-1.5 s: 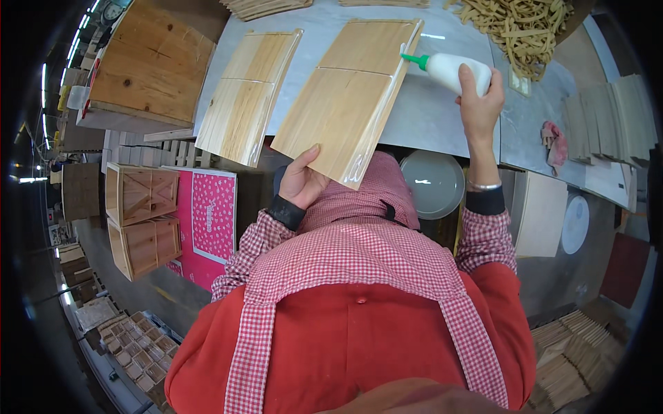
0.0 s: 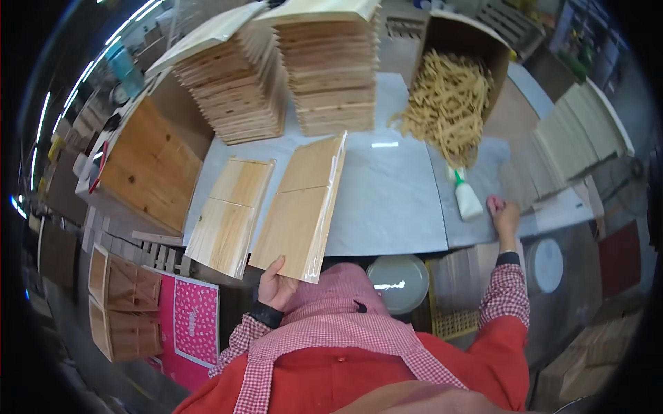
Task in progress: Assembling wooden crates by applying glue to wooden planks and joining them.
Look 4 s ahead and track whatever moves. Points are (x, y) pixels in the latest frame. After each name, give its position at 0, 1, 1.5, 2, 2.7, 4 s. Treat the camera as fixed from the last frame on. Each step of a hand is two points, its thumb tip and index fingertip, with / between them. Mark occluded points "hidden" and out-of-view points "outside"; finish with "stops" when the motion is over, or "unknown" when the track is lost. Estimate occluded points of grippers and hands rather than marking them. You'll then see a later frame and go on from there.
grooved wooden panel: (300, 207) (230, 214) (234, 222) (275, 196) (297, 191) (296, 196)
grooved wooden panel: (321, 8) (332, 53) (355, 214) stops
pink rag: (495, 205) (472, 194) (472, 194) (472, 194) (482, 185) (474, 195)
left hand: (278, 257)/(288, 246) (228, 283)/(236, 260) (240, 273)/(233, 250) (287, 249)/(283, 238) (293, 260)/(285, 244) (306, 250)/(302, 242)
right hand: (495, 200)/(503, 200) (369, 74)/(339, 54) (372, 263)/(351, 241) (359, 270)/(343, 245) (484, 193)/(483, 184) (485, 61)/(483, 50)

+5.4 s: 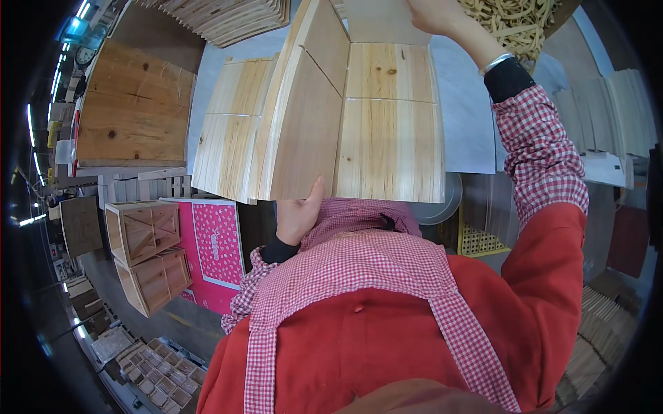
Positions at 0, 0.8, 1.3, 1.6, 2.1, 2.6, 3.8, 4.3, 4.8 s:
grooved wooden panel: (306, 109) (308, 109) (317, 98) (315, 100) (314, 103) (320, 100) (326, 114) stops
thin pinkish plywood board: hidden hidden hidden hidden hidden hidden (565, 226) (460, 179) (419, 97)
left hand: (319, 181)/(316, 172) (326, 184)/(321, 173) (330, 187)/(323, 170) (329, 187)/(323, 171) (327, 187)/(322, 172) (329, 186)/(324, 172) (368, 244)/(381, 216) (425, 190)/(436, 160) (337, 215)/(335, 196)
right hand: (418, 8)/outside (375, 9)/outside (382, 7)/outside (378, 7)/outside (378, 7)/outside (382, 5)/outside (560, 240)/(569, 221) (522, 194)/(542, 159) (468, 85)/(470, 69)

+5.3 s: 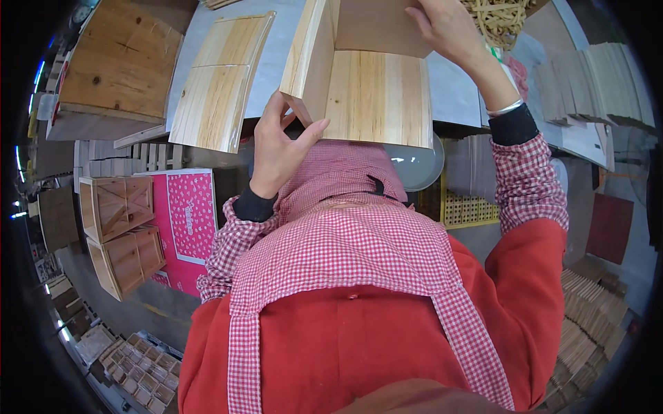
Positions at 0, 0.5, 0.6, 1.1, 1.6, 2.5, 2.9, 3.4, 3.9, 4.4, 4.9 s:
grooved wooden panel: (313, 54) (312, 47) (313, 44) (313, 37) (316, 24) (307, 64) (307, 64) (284, 47) (277, 51) stops
grooved wooden panel: hidden hidden hidden hidden hidden hidden (563, 51) (490, 72) (470, 64) stops
left hand: (323, 123)/(300, 97) (329, 109)/(313, 121) (325, 108)/(309, 123) (321, 116)/(303, 137) (323, 116)/(305, 131) unknown
right hand: (418, 10)/outside (392, 7)/outside (390, 11)/outside (386, 11)/outside (386, 17)/(399, 4) outside (539, 89)/(564, 79) (478, 126)/(493, 111) (458, 124)/(472, 105) stops

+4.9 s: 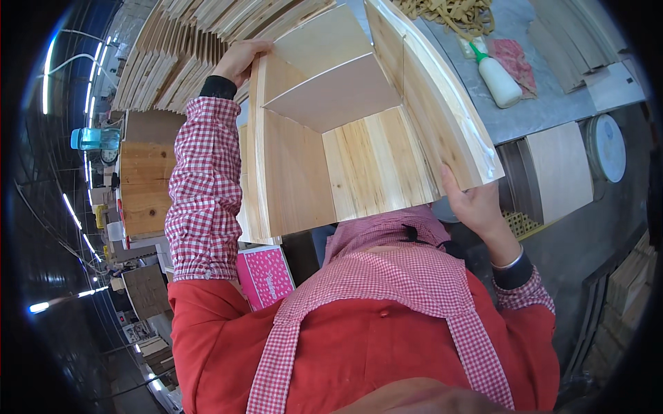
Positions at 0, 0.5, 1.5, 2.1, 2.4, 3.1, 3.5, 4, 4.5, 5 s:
grooved wooden panel: (285, 150) (286, 149) (286, 149) (271, 184) (270, 192) (284, 186) (280, 191) (301, 172) (265, 209) (232, 252)
grooved wooden panel: (375, 155) (375, 155) (375, 155) (375, 155) (375, 155) (375, 155) (375, 155) (375, 155) (377, 154) (363, 198)
grooved wooden panel: (435, 95) (431, 101) (410, 96) (416, 99) (423, 98) (422, 92) (421, 89) (423, 95) (444, 86) (418, 194)
thin pinkish plywood board: (337, 93) (337, 93) (337, 93) (342, 95) (343, 95) (353, 84) (354, 82) (362, 75) (346, 97) (235, 239)
left hand: (270, 42)/(273, 44) (269, 42)/(273, 43) (271, 45)/(275, 46) (304, 83)/(303, 80) (304, 78)/(295, 78) (309, 70)/(296, 69) (311, 76)/(303, 77) (302, 113)/(315, 109) (301, 162)/(315, 157) (255, 227)/(246, 231)
right hand: (447, 169)/(452, 149) (445, 169)/(445, 156) (430, 186)/(426, 151) (430, 178)/(433, 164) (432, 175)/(436, 154) unknown

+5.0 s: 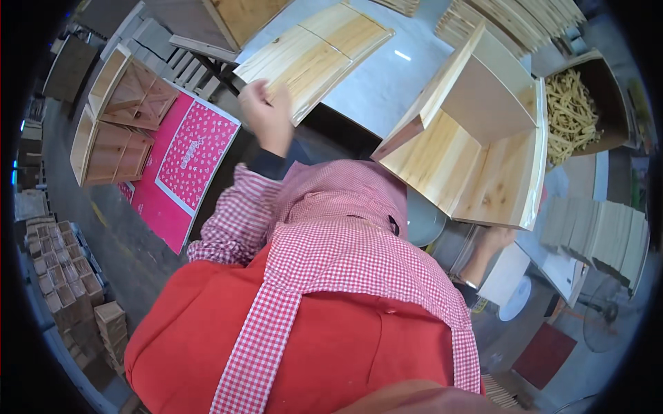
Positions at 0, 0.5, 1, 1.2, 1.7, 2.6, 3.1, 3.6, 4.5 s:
grooved wooden panel: (314, 57) (301, 31) (562, 91) (552, 106) (505, 96) (485, 99) (473, 105) (440, 93) (488, 103)
left hand: (281, 87)/(265, 81) (287, 63)/(290, 45) (540, 163)/(548, 148) (534, 179)/(541, 165) (428, 127)/(436, 77) (407, 110)/(427, 83) (393, 101)/(412, 74) (334, 92)/(340, 66) (518, 162)/(565, 125)
right hand: (505, 215)/(509, 208) (573, 245)/(578, 228) (538, 207)/(584, 154) (543, 196)/(563, 156) (520, 175)/(516, 137) (499, 174)/(505, 147) (507, 218)/(528, 198) (546, 137)/(547, 134) (569, 158)/(582, 160)

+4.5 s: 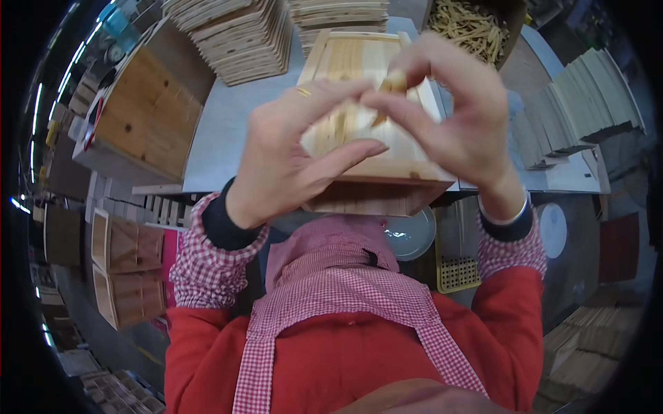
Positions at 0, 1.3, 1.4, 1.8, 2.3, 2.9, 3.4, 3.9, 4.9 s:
tan rubber band: (392, 88) (278, 172) (278, 168) (299, 158) (338, 142) (359, 111) stops
tan rubber band: hidden hidden hidden hidden hidden hidden hidden (457, 81) (397, 50)
left hand: (354, 143)/(360, 75) (291, 213)/(300, 197) (290, 212)/(300, 196) (294, 214)/(301, 200) (437, 181)/(453, 165) (427, 191)/(443, 171) (294, 186)/(282, 155) (279, 186)/(271, 157) (324, 159)/(289, 88)
right hand: (389, 95)/(399, 82) (431, 207)/(433, 203) (438, 206)/(436, 201) (436, 172)/(442, 161) (450, 150)/(448, 149) (451, 115)/(449, 111) (333, 56)/(339, 53) (447, 53)/(450, 55) (408, 73)/(412, 67)

